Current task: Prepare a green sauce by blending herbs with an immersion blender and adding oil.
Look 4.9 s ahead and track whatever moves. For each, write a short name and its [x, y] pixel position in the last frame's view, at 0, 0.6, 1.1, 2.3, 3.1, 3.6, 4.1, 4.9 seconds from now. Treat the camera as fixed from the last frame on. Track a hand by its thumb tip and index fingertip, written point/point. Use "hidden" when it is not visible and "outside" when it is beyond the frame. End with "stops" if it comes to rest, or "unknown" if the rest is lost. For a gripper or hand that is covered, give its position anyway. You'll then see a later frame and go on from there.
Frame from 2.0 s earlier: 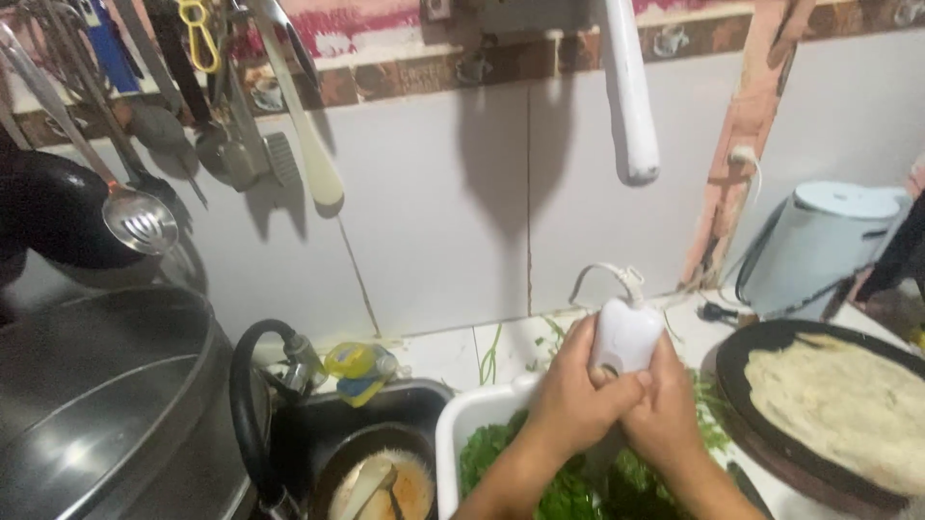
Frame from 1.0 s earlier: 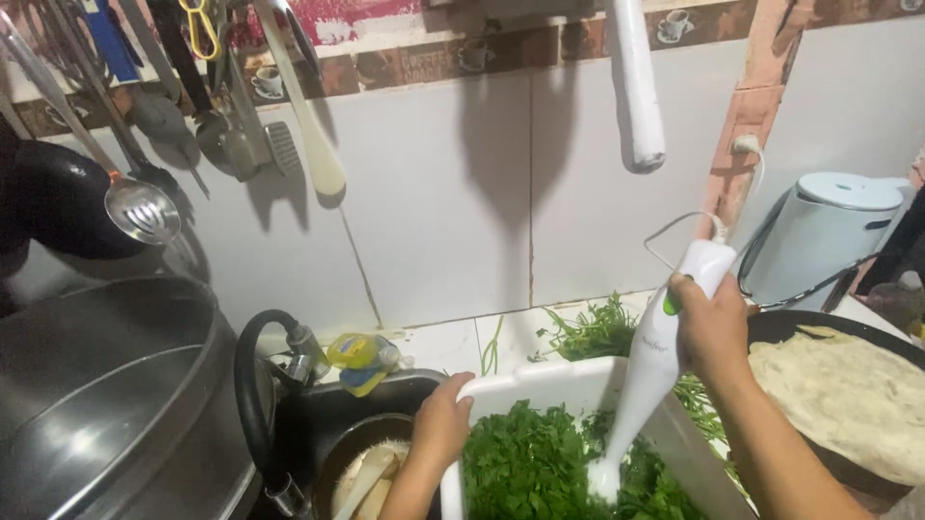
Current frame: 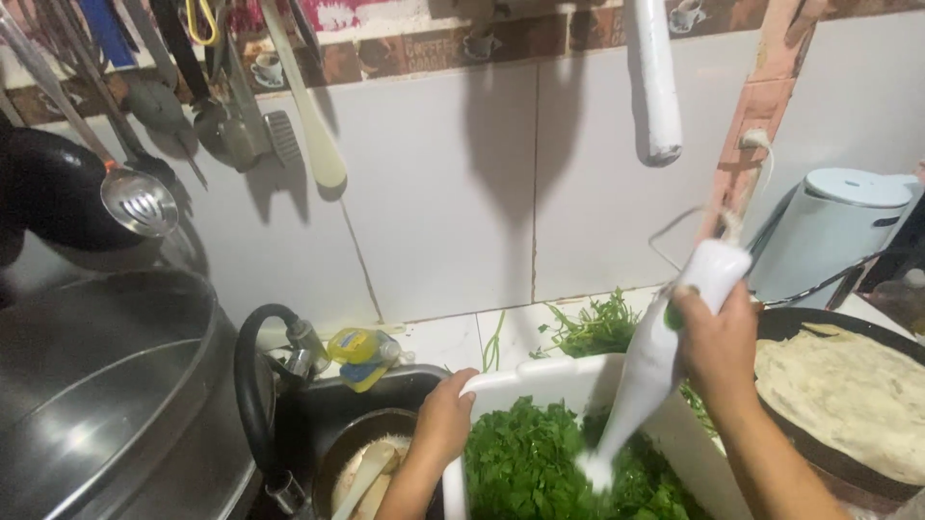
white immersion blender: [658, 354] [619, 386] [651, 388] [669, 384] [666, 371] [580, 408] [639, 405] [622, 394]
left hand: [468, 398]/[473, 375] [475, 400]/[478, 375] [480, 397]/[477, 366] [346, 501]/[351, 478] unknown
right hand: [677, 300]/[691, 278] [598, 395]/[628, 330] [676, 380]/[663, 317] [727, 372]/[708, 326] [688, 335]/[693, 314] [588, 460]/[604, 384] [692, 477]/[684, 439] [709, 467]/[698, 446]

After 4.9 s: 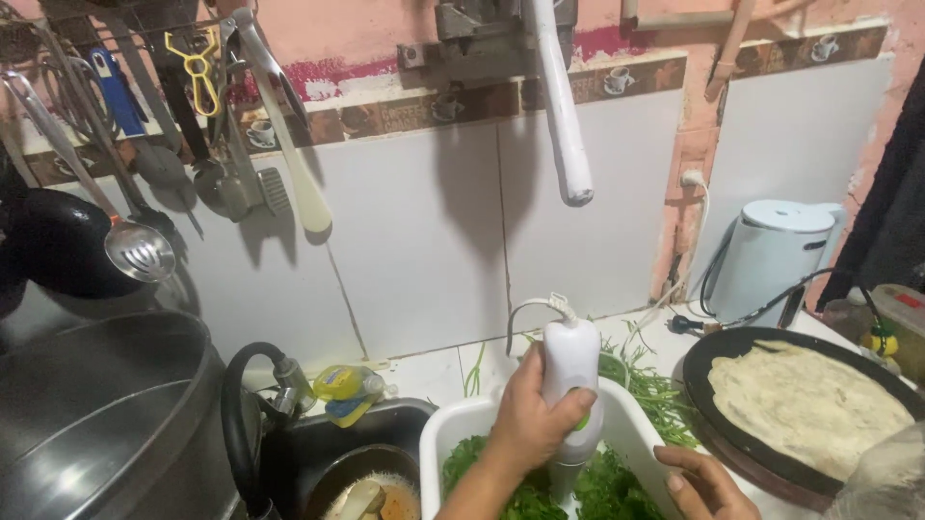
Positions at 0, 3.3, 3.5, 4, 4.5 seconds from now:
white immersion blender: [572, 404] [614, 372] [615, 369] hidden hidden
empty clear plastic jug with green handle: [887, 482] [663, 255] [576, 254] [501, 298] [487, 305]
left hand: [586, 395]/[573, 336] [633, 394]/[594, 324] [634, 401]/[606, 337] unknown
right hand: [673, 479]/[663, 460] [746, 165]/[764, 141] [628, 180]/[637, 160] [518, 233]/[521, 213] [514, 238]/[509, 208]

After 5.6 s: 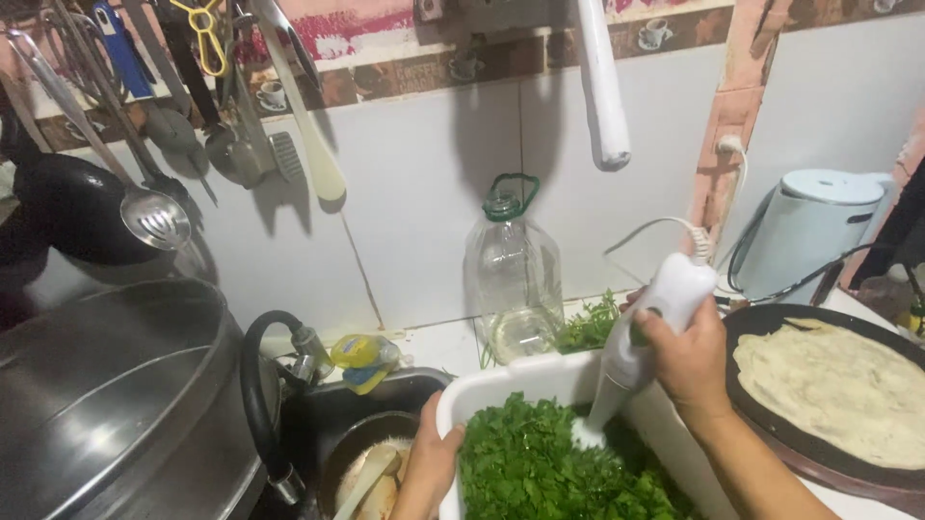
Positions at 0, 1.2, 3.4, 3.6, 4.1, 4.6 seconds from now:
white immersion blender: [643, 339] [610, 340] [647, 328] [625, 350] [620, 335] [618, 327]
left hand: [457, 426]/[435, 390] [454, 431]/[437, 393] [379, 495]/[523, 448] [384, 463]/[500, 428] [452, 456]/[424, 424] [453, 450]/[453, 423]
right hand: [639, 313]/[657, 278] [592, 327]/[617, 267] [641, 310]/[669, 272] [628, 315]/[639, 287] [604, 321]/[634, 272] [608, 302]/[630, 269]

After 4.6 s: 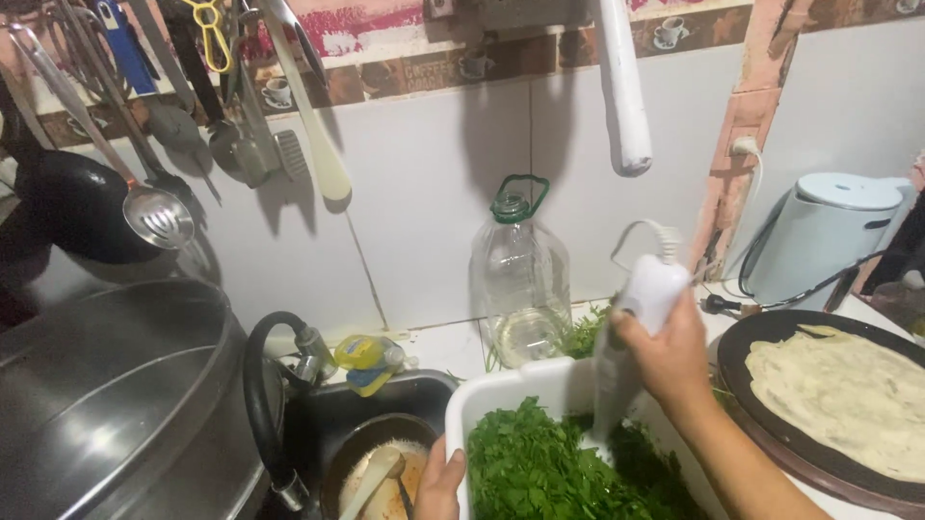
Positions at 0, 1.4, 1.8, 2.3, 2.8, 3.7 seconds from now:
white immersion blender: [629, 339] [610, 353] [609, 357] [652, 347] [645, 353] [640, 346]
left hand: [457, 459]/[457, 432] [468, 451]/[464, 424] [465, 453]/[463, 428] [465, 456]/[465, 429] [467, 453]/[466, 426] [480, 476]/[466, 429]
right hand: [618, 314]/[641, 280] [588, 344]/[606, 302] [591, 346]/[612, 306] [644, 327]/[675, 276] [632, 339]/[662, 287] [619, 333]/[651, 275]

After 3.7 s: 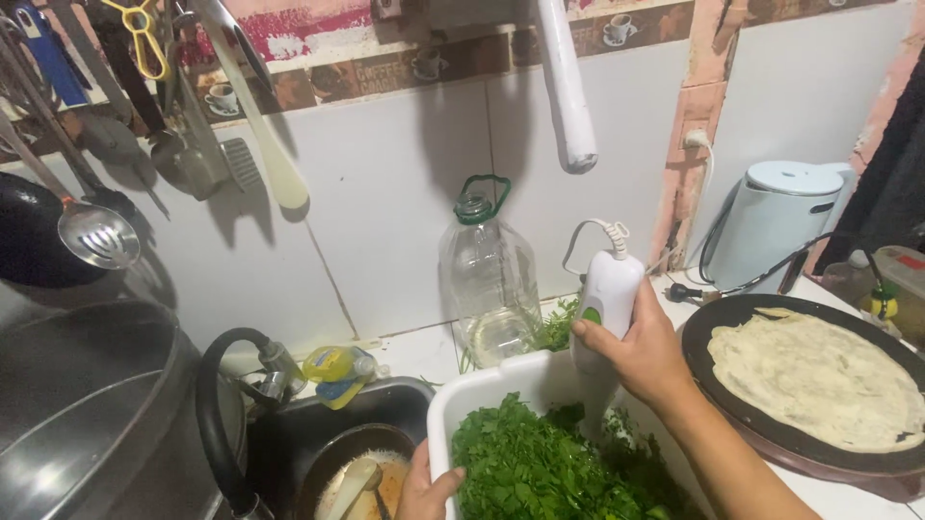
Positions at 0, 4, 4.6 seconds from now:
white immersion blender: [601, 339] [692, 339] [692, 339]
left hand: [456, 479]/[441, 433] outside outside
right hand: [580, 328]/[609, 268] outside outside

